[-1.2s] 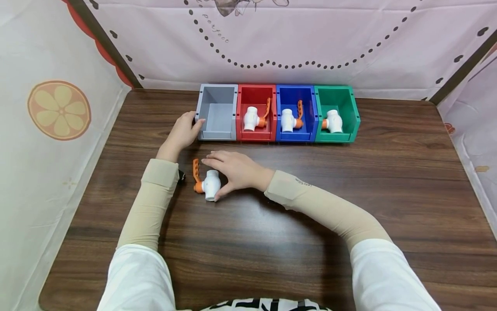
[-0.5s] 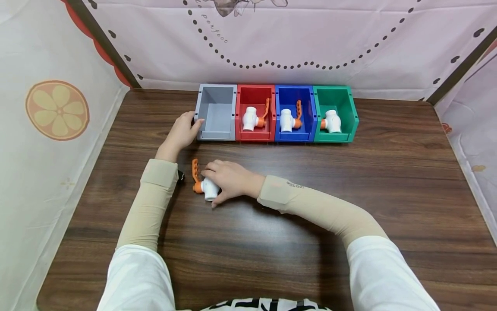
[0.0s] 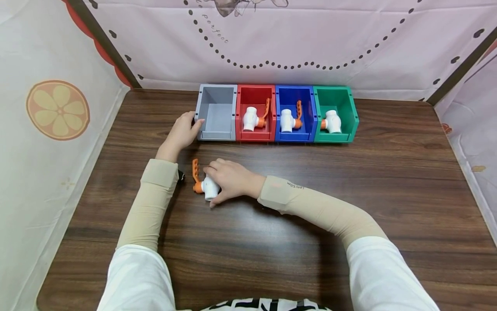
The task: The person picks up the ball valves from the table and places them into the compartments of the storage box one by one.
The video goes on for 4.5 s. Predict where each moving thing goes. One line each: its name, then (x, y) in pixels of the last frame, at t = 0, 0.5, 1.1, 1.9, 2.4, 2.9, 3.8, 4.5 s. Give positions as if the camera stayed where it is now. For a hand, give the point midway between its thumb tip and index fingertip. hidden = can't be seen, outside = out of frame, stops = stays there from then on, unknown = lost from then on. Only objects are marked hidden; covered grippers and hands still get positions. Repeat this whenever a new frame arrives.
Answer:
white ball valve with orange handle: (207, 186) (207, 185) (208, 185) (218, 170) (220, 153) (219, 135) (219, 112) (218, 114)
right hand: (203, 188) (204, 187) (205, 186) (214, 172) (216, 154) (214, 135) (214, 113) (214, 113)

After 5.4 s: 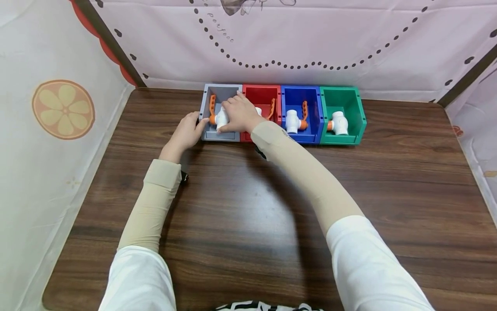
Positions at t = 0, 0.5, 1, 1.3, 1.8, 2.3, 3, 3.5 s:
right hand: (216, 118) (216, 118) (216, 119) (218, 120) (214, 114) (212, 109) (232, 116) (252, 129)

